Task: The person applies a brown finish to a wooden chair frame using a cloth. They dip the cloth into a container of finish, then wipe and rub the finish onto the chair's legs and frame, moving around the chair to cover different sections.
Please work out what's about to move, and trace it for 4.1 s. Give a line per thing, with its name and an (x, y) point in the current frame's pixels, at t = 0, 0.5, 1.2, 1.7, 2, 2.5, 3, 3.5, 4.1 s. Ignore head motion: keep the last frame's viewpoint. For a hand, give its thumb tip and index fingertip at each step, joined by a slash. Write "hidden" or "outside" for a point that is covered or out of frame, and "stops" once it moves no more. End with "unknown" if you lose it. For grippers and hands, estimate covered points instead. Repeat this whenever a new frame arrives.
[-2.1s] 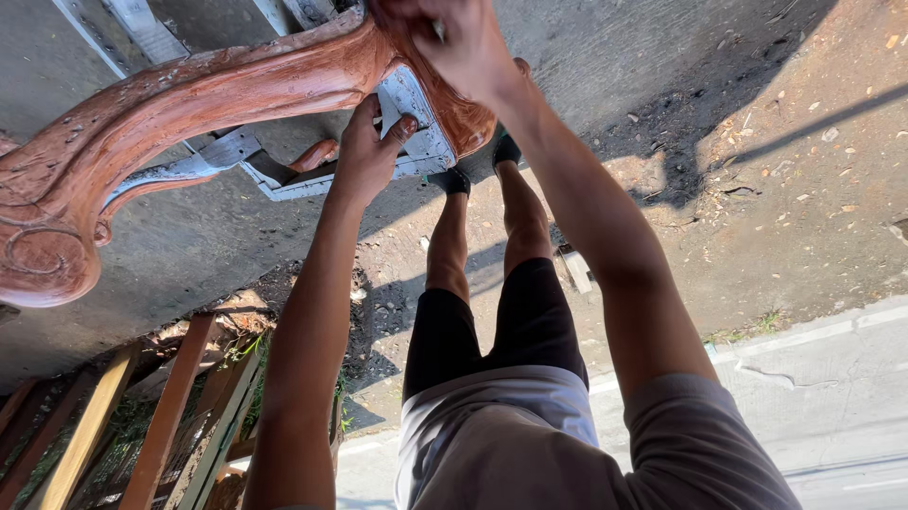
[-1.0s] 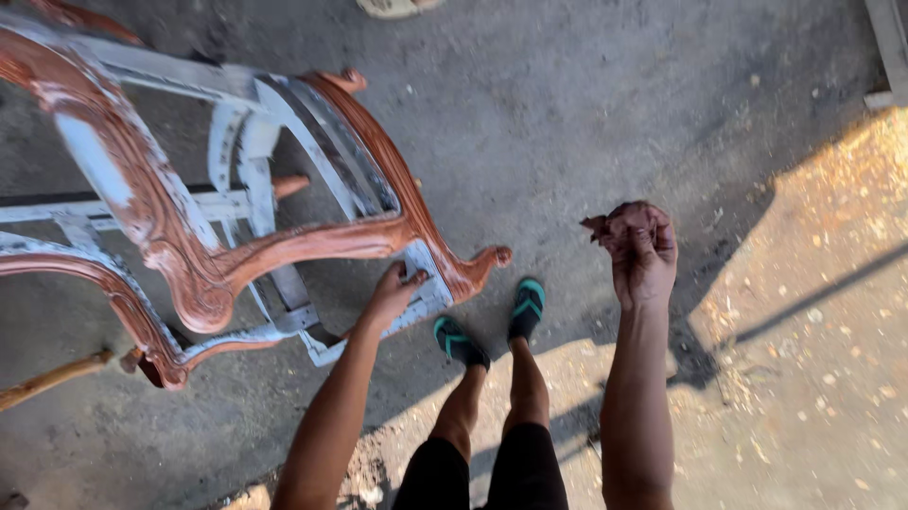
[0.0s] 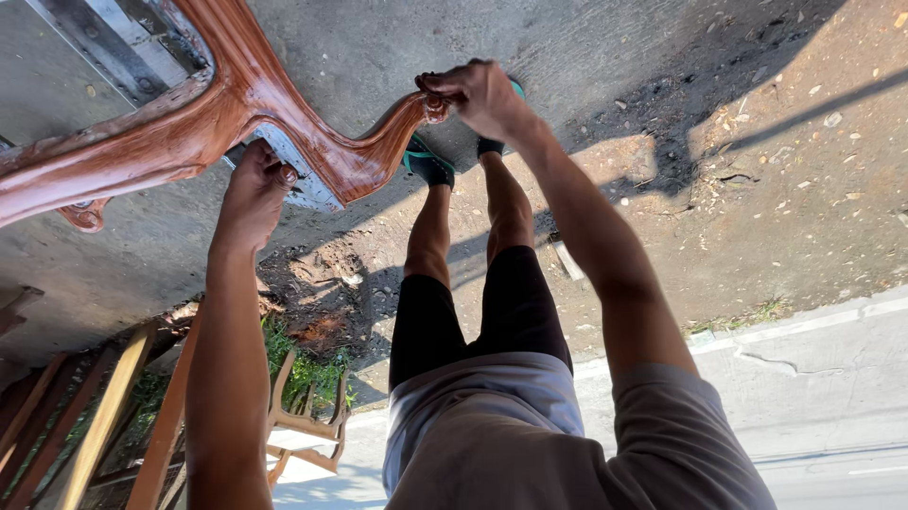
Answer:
carved wooden chair frame: (156, 135) (149, 120) (135, 118) (126, 108) (135, 110) (132, 110) (123, 109) (97, 88) (131, 110)
brown-stained cloth: (437, 93) (459, 138) (438, 132) (423, 130) (432, 133) (402, 139) (392, 156) (388, 178) (361, 202)
left hand: (299, 168)/(291, 158) (289, 166)/(283, 137) (287, 159)/(284, 132) (282, 155)/(277, 138) (286, 155)/(284, 132) (289, 156)/(285, 128) (288, 149)/(283, 125) (304, 132)/(305, 110) (322, 121)/(324, 88)
right hand: (459, 93)/(430, 83) (444, 145)/(454, 126) (420, 141)/(428, 128) (410, 150)/(420, 138) (430, 139)/(440, 126) (392, 145)/(405, 130) (375, 175)/(384, 166) (379, 188)/(386, 177) (362, 204)/(366, 200)

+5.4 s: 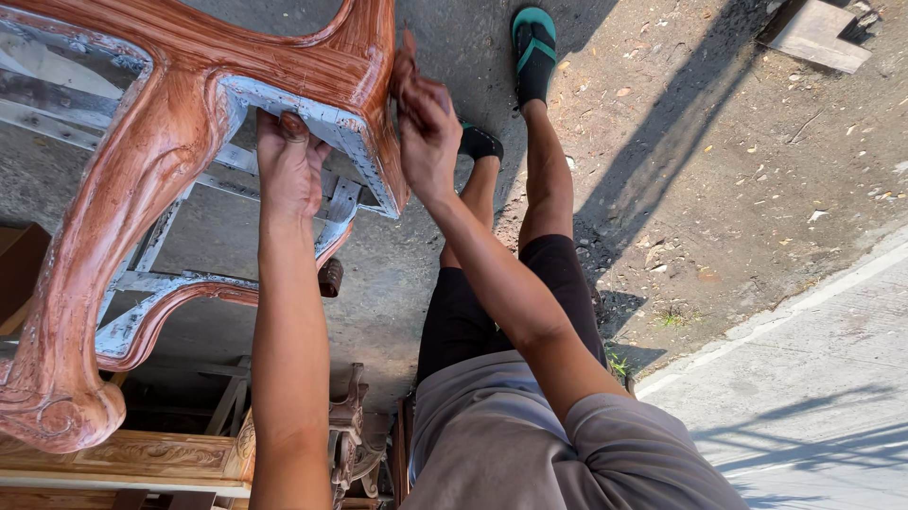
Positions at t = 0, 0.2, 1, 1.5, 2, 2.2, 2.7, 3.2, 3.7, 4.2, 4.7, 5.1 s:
carved wooden chair frame: (149, 163) (152, 166) (159, 157) (177, 195) (206, 168) (240, 141) (297, 53) (295, 34) (300, 10) stops
brown-stained cloth: (411, 85) (409, 154) (457, 124) (536, 124) outside outside outside outside hidden hidden hidden hidden
left hand: (291, 118)/(283, 82) (292, 115)/(281, 80) (292, 113)/(287, 80) (302, 104)/(283, 63) outside outside outside outside (360, 147)/(353, 144) unknown
right hand: (403, 113)/(402, 92) (403, 166)/(399, 150) (463, 136)/(459, 122) (540, 132)/(538, 112) outside outside outside outside unknown

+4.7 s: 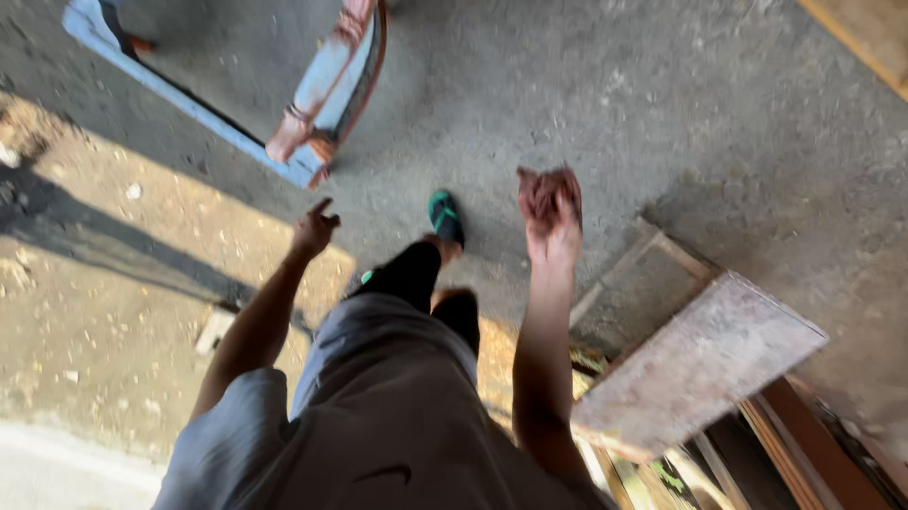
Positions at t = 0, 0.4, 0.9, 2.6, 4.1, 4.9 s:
brown-stained cloth: (543, 195) outside hidden hidden (397, 37) (324, 166)
left hand: (339, 224)/(331, 203) (360, 199)/(348, 184) (451, 127)/(440, 122) (391, 135)/(388, 128) (385, 142)/(377, 134) (392, 145)/(387, 141)
right hand: (564, 198)/(551, 179) outside unknown

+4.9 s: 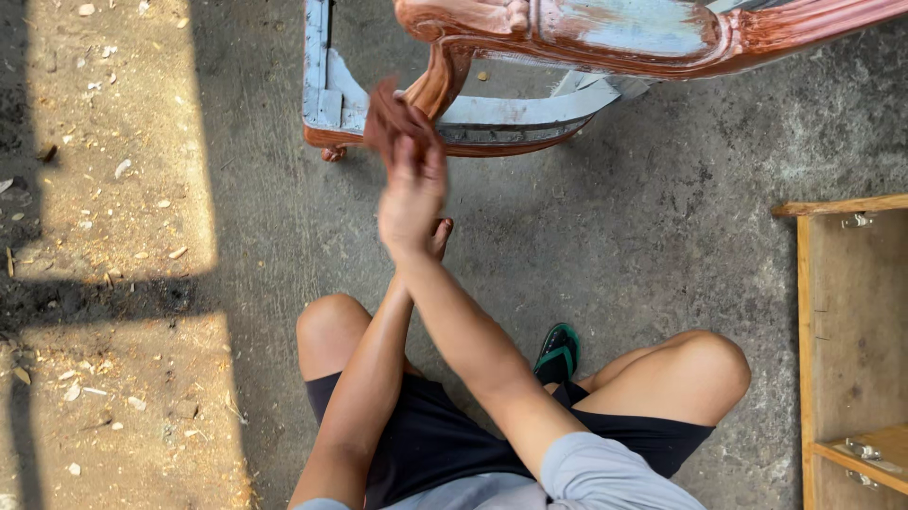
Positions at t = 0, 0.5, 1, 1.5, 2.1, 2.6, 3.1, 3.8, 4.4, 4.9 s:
brown-stained cloth: (397, 125) (636, 80) outside (343, 57) (371, 82) (402, 107) (377, 116) (437, 73) (413, 39) outside
left hand: (451, 221)/(447, 211) (464, 217)/(453, 205) (490, 238)/(473, 223) (296, 185)/(272, 177) (254, 250)/(234, 248) (333, 244)/(308, 235) (325, 248)/(300, 237) (347, 259)/(313, 225) (356, 280)/(324, 249) (359, 270)/(339, 238)
right hand: (420, 144)/(421, 120) (666, 88)/(653, 64) outside (350, 67)/(346, 84) (374, 96)/(376, 109) (416, 103)/(403, 121) (389, 106)/(376, 127) (450, 48)/(445, 75) (410, 36)/(425, 51) outside/(415, 19)

